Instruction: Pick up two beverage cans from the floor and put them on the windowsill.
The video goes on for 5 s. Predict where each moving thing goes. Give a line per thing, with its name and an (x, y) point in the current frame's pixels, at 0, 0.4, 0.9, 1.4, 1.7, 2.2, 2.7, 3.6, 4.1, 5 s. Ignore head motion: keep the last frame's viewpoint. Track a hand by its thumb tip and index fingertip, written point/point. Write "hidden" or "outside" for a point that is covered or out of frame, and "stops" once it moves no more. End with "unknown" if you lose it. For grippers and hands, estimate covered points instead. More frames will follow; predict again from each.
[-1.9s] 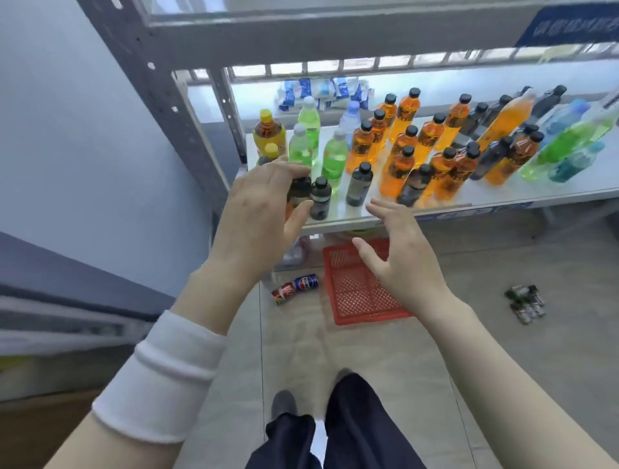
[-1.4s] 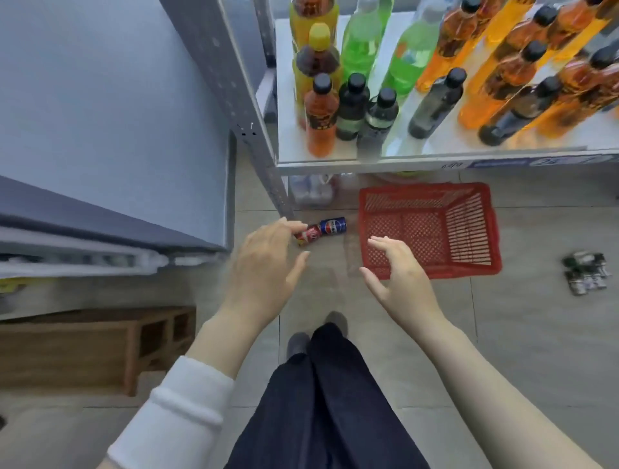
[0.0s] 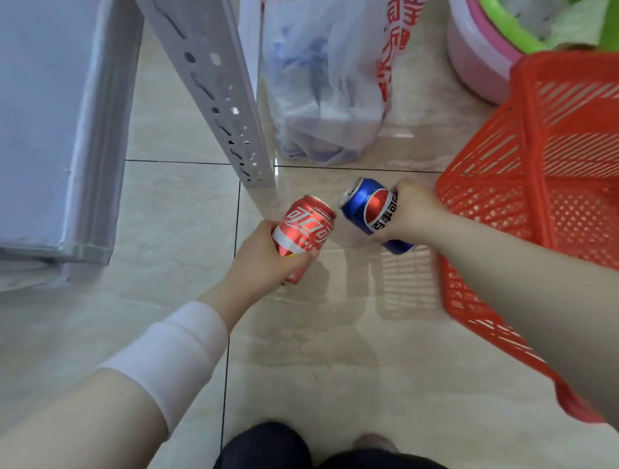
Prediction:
red Coca-Cola can: (302, 235) (194, 440) hidden hidden hidden hidden hidden hidden hidden hidden

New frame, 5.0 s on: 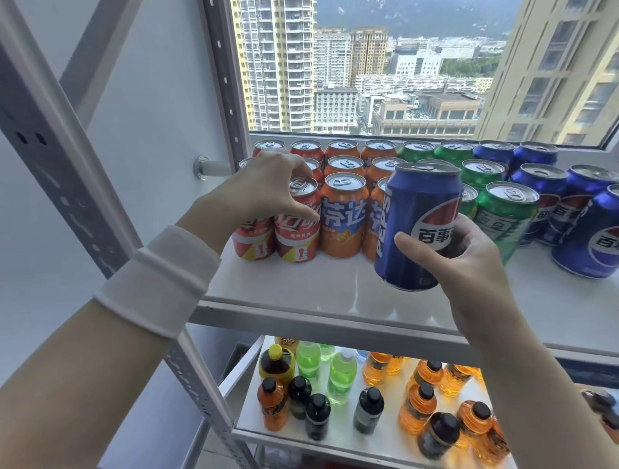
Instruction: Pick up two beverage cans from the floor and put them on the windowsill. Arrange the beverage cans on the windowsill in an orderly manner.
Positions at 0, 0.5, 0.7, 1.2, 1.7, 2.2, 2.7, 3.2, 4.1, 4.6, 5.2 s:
blue Pepsi can: (417, 225) (413, 234) (413, 239) (501, 249) (572, 260) (553, 245) (560, 247) (555, 234) (549, 239) (549, 239) hidden
red Coca-Cola can: (253, 237) (253, 237) (253, 237) (253, 237) (253, 237) (253, 237) (253, 237) (253, 237) (253, 237) (244, 210) (244, 216)
blue Pepsi can: (592, 234) (592, 234) (592, 234) (592, 234) (592, 234) (592, 234) (592, 234) (606, 231) outside hidden hidden
left hand: (321, 217)/(314, 177) (315, 221)/(313, 165) (303, 220)/(310, 173) (393, 206)/(387, 146) (509, 224)/(505, 173) (573, 237)/(574, 184) (604, 246)/(601, 191) (591, 230)/(595, 180) (365, 169)/(358, 133) (262, 197)/(256, 164) (259, 205)/(242, 153)
right hand: (386, 244)/(410, 217) (399, 253)/(407, 225) (398, 256)/(407, 226) (482, 267)/(502, 232) (539, 268)/(585, 248) (526, 257)/(571, 231) outside (615, 227)/outside (457, 164)/(489, 127) (277, 199)/(292, 158) (265, 211)/(304, 180)

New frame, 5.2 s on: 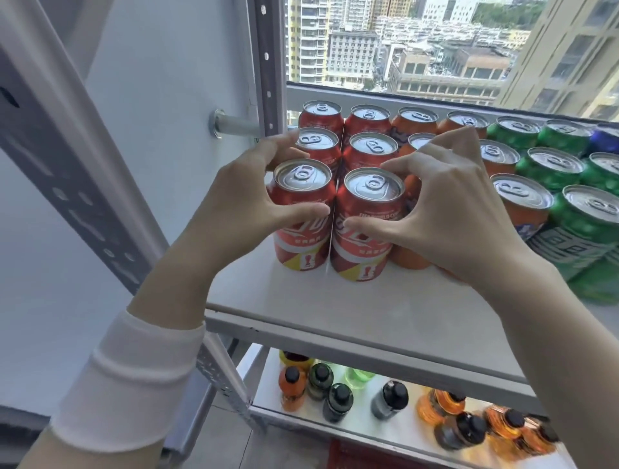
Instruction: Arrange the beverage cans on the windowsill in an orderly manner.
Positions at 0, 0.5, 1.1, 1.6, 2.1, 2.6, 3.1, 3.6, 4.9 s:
red Coca-Cola can: (321, 116) (321, 116) (321, 116) (321, 116) (321, 116) (316, 124) (318, 128) (320, 130) (338, 124)
orange Fanta can: (411, 247) (411, 247) (411, 247) (411, 247) (411, 247) (411, 247) (411, 247) (411, 247) (436, 239)
orange Fanta can: (508, 213) (508, 213) (508, 213) (508, 213) (508, 213) (508, 213) (508, 213) (508, 213) (502, 253)
left hand: (335, 209)/(303, 125) (343, 169)/(322, 116) (330, 150)/(329, 124) (332, 152)/(331, 115) (332, 108)/(320, 86) (323, 123)/(318, 111) (322, 114)/(322, 118) (320, 103)/(325, 117) (483, 237)/(456, 172)
right hand: (343, 219)/(382, 169) (365, 182)/(375, 134) (339, 154)/(351, 131) (338, 156)/(349, 138) (347, 124)/(361, 93) (346, 132)/(359, 114) (346, 138)/(358, 117) (350, 121)/(365, 106) (499, 230)/(496, 188)

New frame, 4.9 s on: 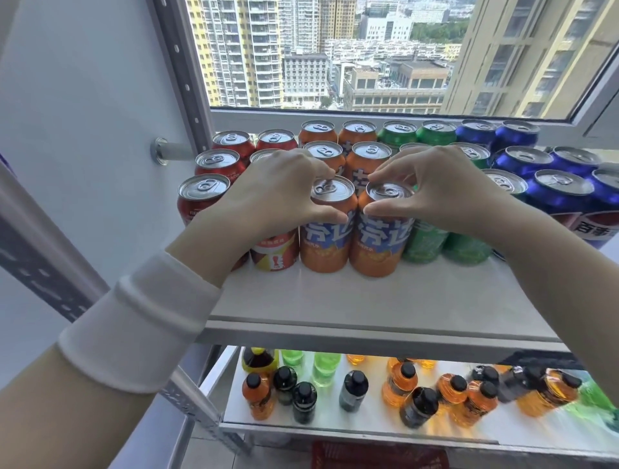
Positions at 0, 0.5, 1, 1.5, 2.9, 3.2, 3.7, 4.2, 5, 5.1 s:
orange Fanta can: (369, 161) (369, 161) (368, 165) (373, 169) stops
orange Fanta can: (318, 132) hidden hidden hidden (319, 139) (319, 138) (321, 142) (322, 144) (350, 146) (350, 146)
orange Fanta can: (358, 133) (358, 133) (358, 133) (358, 133) (357, 143) (358, 143) (362, 144) (363, 146) (376, 143) (376, 143)
green Sprite can: (426, 237) (426, 237) (426, 237) (426, 237) (426, 237) (426, 237) (426, 237) (426, 237) (425, 219) (426, 218)
green Sprite can: (469, 245) (469, 245) (469, 245) (469, 245) (469, 245) (469, 245) (469, 245) (469, 245) (480, 217) (481, 217)
left hand: (352, 217)/(335, 169) (351, 155)/(339, 126) (340, 167)/(340, 146) (345, 173)/(348, 152) (335, 135)/(332, 117) (335, 141)/(338, 126) (338, 150)/(342, 136) (339, 148)/(341, 137) (463, 206)/(458, 166) (464, 205)/(461, 167)
right hand: (361, 209)/(362, 178) (367, 149)/(375, 129) (355, 160)/(360, 134) (362, 172)/(365, 149) (342, 136)/(351, 111) (349, 138)/(355, 119) (352, 148)/(359, 130) (352, 150)/(360, 130) (483, 204)/(473, 162) (486, 204)/(476, 161)

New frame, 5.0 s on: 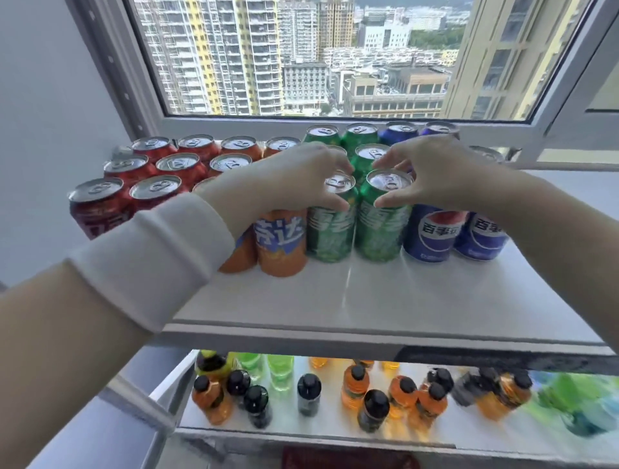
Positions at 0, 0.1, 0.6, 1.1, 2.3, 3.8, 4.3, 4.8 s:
green Sprite can: (331, 219) (330, 218) (336, 228) (335, 238) stops
green Sprite can: (382, 216) (383, 216) (391, 228) stops
green Sprite can: (370, 159) (370, 159) (370, 159) (370, 159) (379, 171) stops
green Sprite can: (361, 135) (361, 135) (361, 135) (361, 135) (361, 135) (362, 145) stops
left hand: (351, 205)/(354, 167) (351, 203)/(357, 168) (358, 211)/(366, 180) (354, 161)/(350, 137) (351, 174)/(329, 157) (340, 148)/(341, 132) (341, 159)/(342, 143) (342, 159)/(340, 143)
right hand: (368, 203)/(368, 162) (370, 203)/(370, 161) (379, 211)/(379, 172) (374, 162)/(379, 135) (370, 174)/(372, 151) (351, 143)/(361, 124) (357, 151)/(362, 132) (357, 151)/(362, 131)

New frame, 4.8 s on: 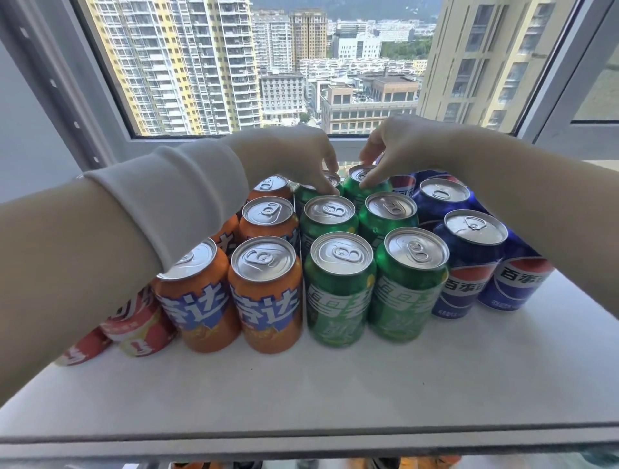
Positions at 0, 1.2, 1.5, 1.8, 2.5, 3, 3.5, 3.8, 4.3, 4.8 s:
blue Pepsi can: (465, 265) (464, 270) (477, 284) stops
green Sprite can: (319, 187) (372, 201) (372, 201) (372, 201) hidden hidden hidden hidden hidden hidden
green Sprite can: (366, 184) (417, 193) (417, 193) (417, 193) hidden hidden hidden hidden hidden hidden
blue Pepsi can: (516, 273) (529, 262) (548, 278) stops
blue Pepsi can: (442, 198) (442, 198) (442, 198) (442, 198) (439, 202) (438, 208) (448, 211) stops
blue Pepsi can: hidden (534, 207) (534, 207) (534, 207) (501, 202) (496, 206) (503, 210) stops
left hand: (339, 199)/(333, 177) (523, 261)/(473, 215) (538, 277)/(470, 236) (529, 275)/(478, 239) (491, 197)/(449, 165) (481, 210)/(453, 186) (494, 216)/(460, 193) (492, 215)/(456, 196) (478, 169)/(443, 170) (420, 166)/(412, 145)
right hand: (354, 187)/(357, 162) (540, 240)/(539, 202) (561, 256)/(564, 218) (560, 261)/(562, 224) (507, 188)/(511, 162) (486, 202)/(483, 174) (497, 211)/(486, 180) (498, 214)/(485, 183) (485, 165)/(479, 160) (432, 162)/(440, 148)

